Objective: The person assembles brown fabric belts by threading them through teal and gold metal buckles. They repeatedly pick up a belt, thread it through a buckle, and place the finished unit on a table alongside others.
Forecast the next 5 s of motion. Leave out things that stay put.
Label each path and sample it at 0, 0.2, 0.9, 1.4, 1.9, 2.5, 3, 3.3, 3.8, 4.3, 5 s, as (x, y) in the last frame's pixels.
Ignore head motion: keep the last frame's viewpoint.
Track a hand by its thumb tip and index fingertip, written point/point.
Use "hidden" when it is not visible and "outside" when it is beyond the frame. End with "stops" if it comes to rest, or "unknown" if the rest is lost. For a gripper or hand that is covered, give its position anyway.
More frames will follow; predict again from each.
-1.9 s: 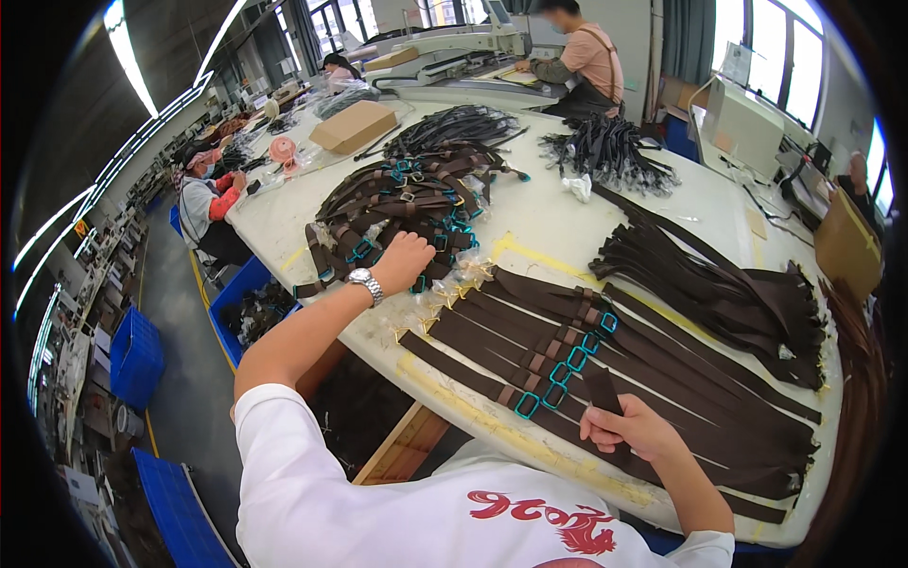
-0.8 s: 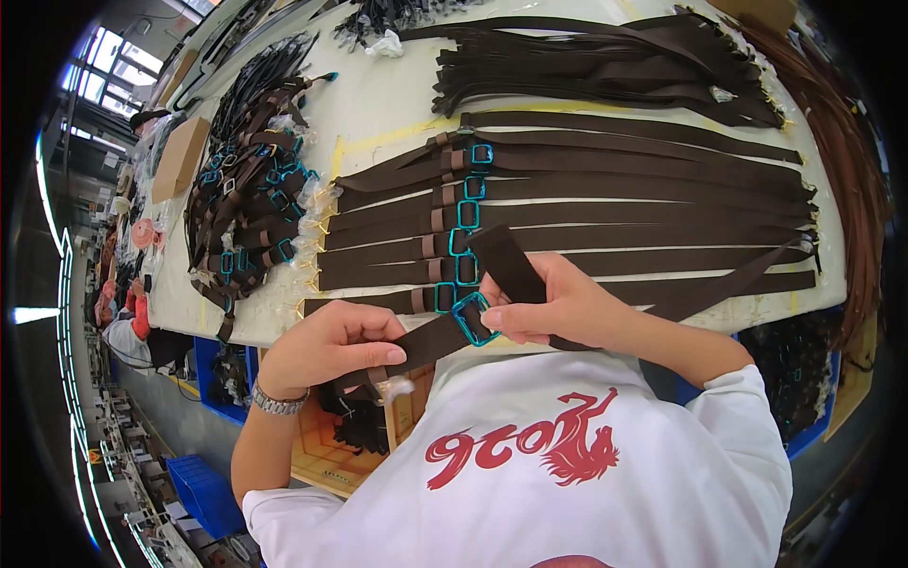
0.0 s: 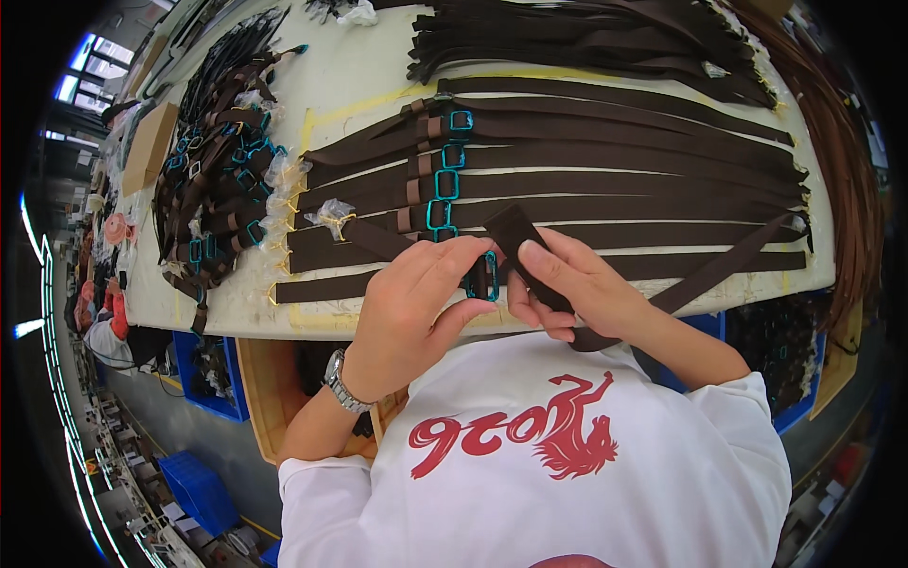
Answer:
long brown fabric strap: (667, 301) (685, 297) (655, 319) (649, 334) (634, 338) (650, 335) (646, 335) (636, 339) (649, 343) (649, 346) (647, 339)
short brown strap with teal buckle and gold clasp: (392, 247) (392, 249) (417, 259) (434, 301) (434, 306) (433, 305) (434, 296) (429, 286) (451, 280) stops
left hand: (489, 310)/(488, 246) (486, 311)/(482, 242) (494, 322)/(492, 260) (498, 393)/(510, 341) (492, 390)/(499, 339) (501, 388)/(497, 335) (494, 381)/(500, 327) (490, 383)/(483, 335) (501, 365)/(480, 355) (501, 363)/(487, 358) (494, 371)/(477, 363)
right hand: (517, 268)/(508, 282) (533, 268)/(509, 282) (517, 279)/(509, 313) (521, 369)/(525, 389) (509, 366)/(509, 387) (509, 361)/(512, 379) (509, 357)/(503, 347) (507, 361)/(475, 323) (517, 353)/(508, 322) (520, 359)/(504, 332) (514, 361)/(498, 333)

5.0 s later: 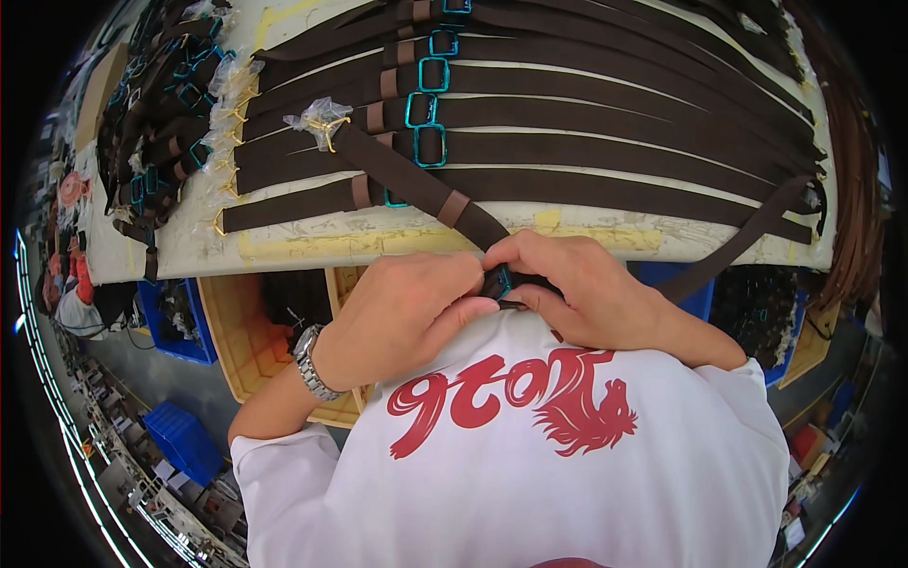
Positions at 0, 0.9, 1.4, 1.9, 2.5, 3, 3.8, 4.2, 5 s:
long brown fabric strap: (675, 290) (672, 282) (661, 276) (664, 273) (680, 279) (685, 275) (676, 295) (680, 291) (673, 290)
short brown strap with teal buckle and gold clasp: (431, 195) (428, 198) (421, 208) (426, 197) (404, 189) (418, 201) (427, 226) (429, 230) (430, 219)
left hand: (487, 310)/(466, 299) (485, 290)/(469, 293) (483, 290)/(467, 296) (498, 302)/(458, 306) (482, 322)/(513, 259) (504, 315)/(516, 255) (517, 329)/(520, 265) (519, 336)/(519, 270) (521, 330)/(510, 259)
right hand: (512, 297)/(495, 263) (504, 306)/(484, 250) (499, 318)/(479, 255) (497, 309)/(472, 242) (503, 318)/(485, 217) (533, 303)/(536, 292) (533, 308)/(537, 322) (536, 311)/(541, 326) (537, 298)/(531, 311)

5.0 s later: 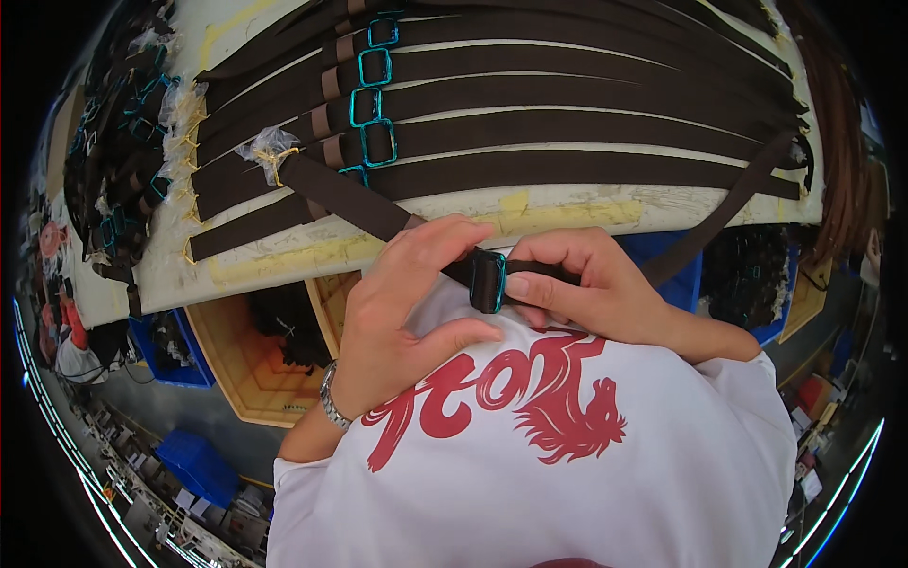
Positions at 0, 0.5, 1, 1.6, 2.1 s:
long brown fabric strap: (658, 270) (671, 250) (677, 259) (663, 265) (656, 257)
short brown strap with teal buckle and gold clasp: (389, 222) (387, 185) (375, 199) (378, 184) (382, 182)
left hand: (498, 326)/(477, 254) (481, 289)/(468, 288) (487, 297)/(469, 301) (488, 305)/(458, 309) (466, 287)/(459, 294)
right hand: (511, 291)/(508, 305) (509, 307)/(510, 273) (503, 319)/(485, 272) (496, 314)/(474, 265) (497, 319)/(483, 264)

